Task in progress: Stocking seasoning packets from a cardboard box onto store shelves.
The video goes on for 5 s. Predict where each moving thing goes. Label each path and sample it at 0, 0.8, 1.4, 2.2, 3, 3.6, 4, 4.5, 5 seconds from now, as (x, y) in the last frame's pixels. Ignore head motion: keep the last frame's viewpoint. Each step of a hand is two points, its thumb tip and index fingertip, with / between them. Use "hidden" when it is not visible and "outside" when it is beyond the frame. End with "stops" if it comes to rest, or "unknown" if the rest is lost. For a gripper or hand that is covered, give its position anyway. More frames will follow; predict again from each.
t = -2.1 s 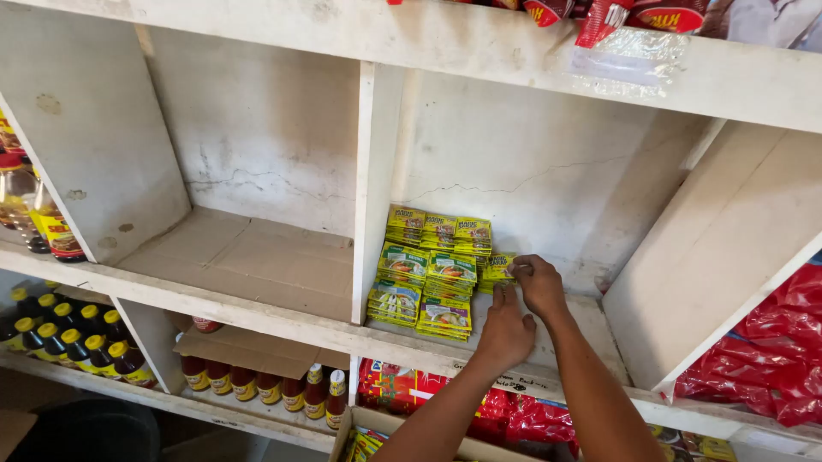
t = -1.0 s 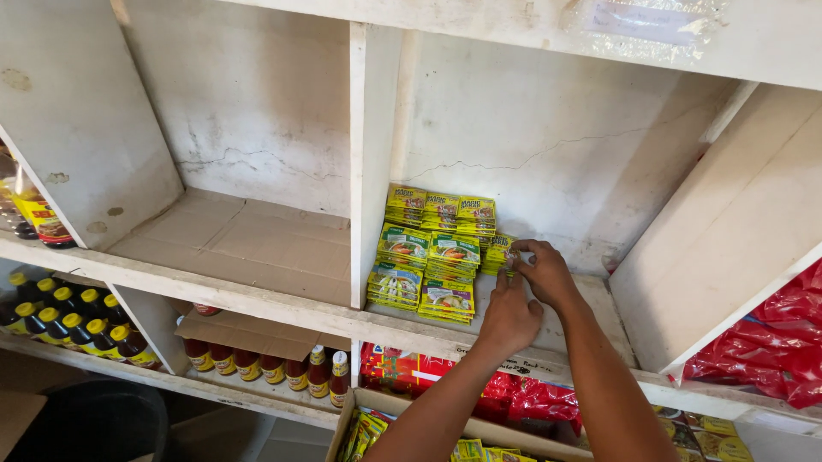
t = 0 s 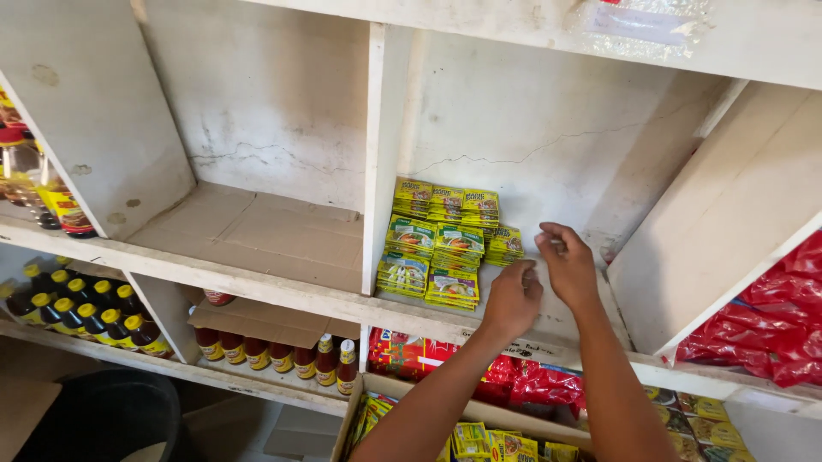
yellow Magic Sarap seasoning packet: hidden hidden outside (491, 459) (514, 365) (536, 225) (528, 211) (515, 217) (510, 220)
left hand: (534, 279)/(532, 263) (469, 449)/(467, 444) outside outside (497, 391)/(497, 378) (524, 243)/(512, 233) (527, 255)/(524, 225) (539, 270)/(524, 237) (540, 272)/(522, 235)
right hand: (539, 238)/(542, 228) outside outside outside (526, 386)/(522, 381) (548, 236)/(549, 229) (540, 211)/(548, 206) (525, 217)/(534, 213) (521, 224)/(526, 222)

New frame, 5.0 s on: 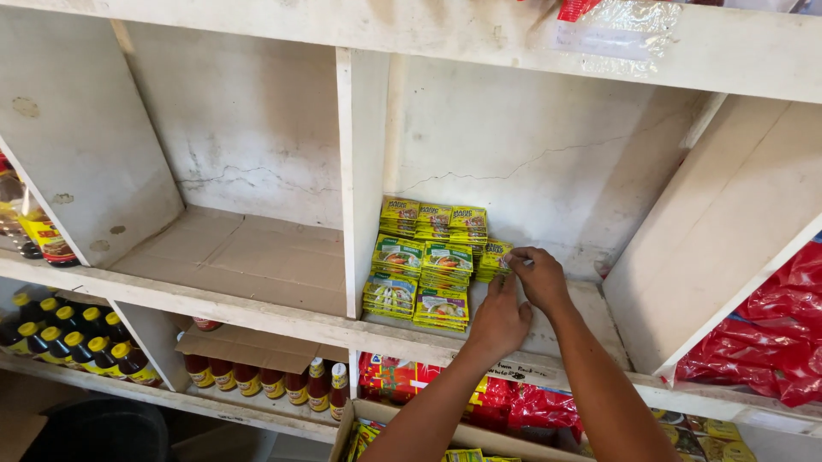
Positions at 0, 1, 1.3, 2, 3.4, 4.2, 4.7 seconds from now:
yellow Magic Sarap seasoning packet: hidden hidden hidden hidden outside outside (496, 408)
left hand: (527, 307)/(509, 270) (527, 308)/(508, 274) (528, 309)/(509, 273) (470, 444)/(472, 432) outside outside (481, 427)/(476, 405)
right hand: (509, 257)/(514, 254) (504, 266)/(512, 256) (507, 262)/(515, 252) (490, 455)/(487, 451) outside outside (515, 409)/(508, 415)

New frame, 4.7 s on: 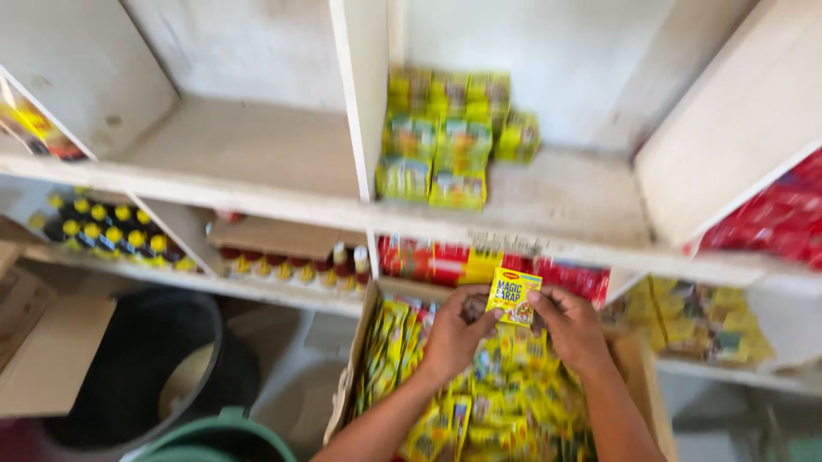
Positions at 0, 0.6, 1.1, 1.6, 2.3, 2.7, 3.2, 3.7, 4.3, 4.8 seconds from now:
yellow Magic Sarap seasoning packet: (514, 296) (512, 183) (502, 174) (503, 163) (505, 163) (501, 176) stops
yellow Magic Sarap seasoning packet: hidden hidden hidden hidden hidden hidden hidden (490, 344) (487, 366) (486, 367)
left hand: (499, 313)/(494, 294) (543, 235)/(530, 230) (546, 222)/(523, 206) (545, 215)/(525, 206) (548, 217)/(526, 207) (550, 223)/(545, 205) (497, 340)/(493, 338) (478, 361)/(475, 344) (483, 368)/(486, 367) (482, 360)/(482, 363)
right hand: (533, 296)/(526, 302) (523, 172)/(522, 184) (506, 180)/(521, 177) (501, 172)/(516, 166) (504, 171)/(518, 166) (526, 155)/(534, 156) (506, 340)/(506, 343) (493, 374)/(494, 370) stops

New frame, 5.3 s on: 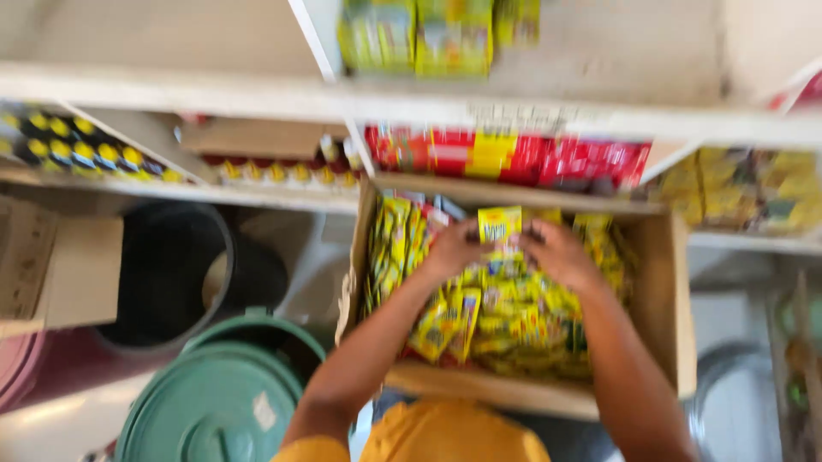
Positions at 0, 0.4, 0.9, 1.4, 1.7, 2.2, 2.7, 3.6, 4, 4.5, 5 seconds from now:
yellow Magic Sarap seasoning packet: (500, 228) (520, 164) outside (513, 4) (510, 3) (510, 3) (510, 6) outside stops
left hand: (497, 246)/(497, 232) (506, 178)/(499, 160) (529, 39)/(514, 6) (579, 67)/(543, 67) (580, 59)/(537, 63) (579, 61)/(538, 65) (581, 62)/(540, 60) (545, 148)/(549, 133) (521, 252)/(521, 248) (514, 282)/(510, 260) (509, 287)/(512, 278)
right hand: (514, 239)/(514, 242) (543, 168)/(535, 174) outside outside/(532, 11) outside/(535, 4) outside (529, 0)/outside (559, 125)/(550, 127) (549, 237)/(558, 223) (533, 284)/(525, 272) (526, 276)/(532, 274)

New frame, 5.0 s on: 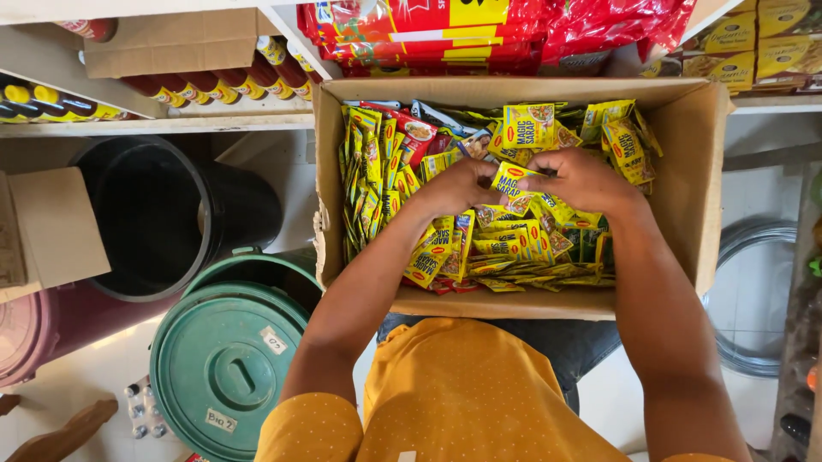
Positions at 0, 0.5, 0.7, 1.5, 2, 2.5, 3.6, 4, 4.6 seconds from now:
yellow Magic Sarap seasoning packet: (515, 187) (510, 179) (506, 165) (511, 15) outside outside outside outside outside
left hand: (505, 203)/(507, 192) (507, 192)/(512, 177) (502, 178)/(504, 163) (484, 59)/(489, 41) outside outside outside outside outside
right hand: (522, 190)/(530, 186) (528, 175)/(533, 173) (525, 170)/(525, 170) (556, 10)/(548, 17) outside outside outside outside outside

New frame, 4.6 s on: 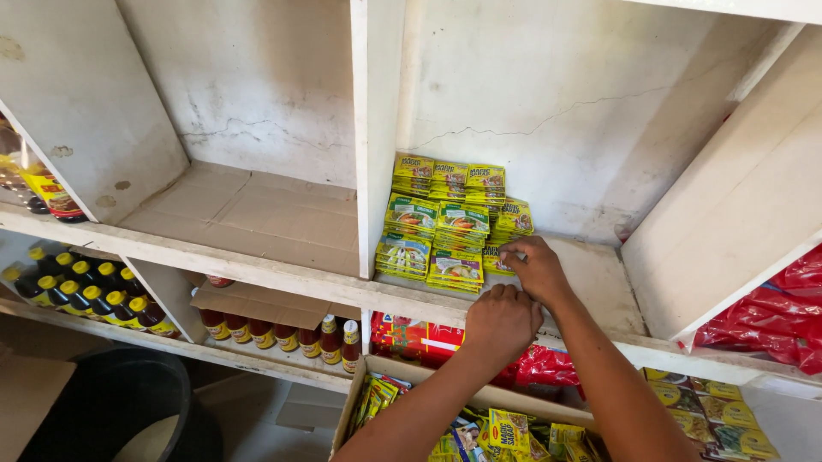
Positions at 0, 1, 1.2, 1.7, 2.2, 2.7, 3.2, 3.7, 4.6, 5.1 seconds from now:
yellow Magic Sarap seasoning packet: (498, 259) (516, 268) (516, 268) (516, 268) (516, 268) (516, 268) (516, 268) (516, 268) hidden hidden
yellow Magic Sarap seasoning packet: (509, 429) (509, 429) (509, 429) (511, 439) (501, 435) (501, 440) (500, 425) (526, 353) (519, 239) (508, 241)
left hand: (536, 305)/(518, 308) (506, 425)/(504, 412) (499, 444)/(498, 435) (500, 452)/(491, 443) (500, 451)/(494, 445) (500, 455)/(498, 449) (498, 441)/(497, 439) (508, 374)/(499, 357) (494, 250)/(497, 226) (481, 244)/(484, 225)
right hand: (503, 258)/(503, 250) (522, 408)/(524, 401) (533, 421)/(535, 412) (515, 445)/(520, 425) (508, 446)/(507, 443) (507, 436)/(504, 435) (518, 436)/(519, 426) (551, 367)/(548, 354) (541, 242)/(534, 238) (525, 241)/(522, 241)

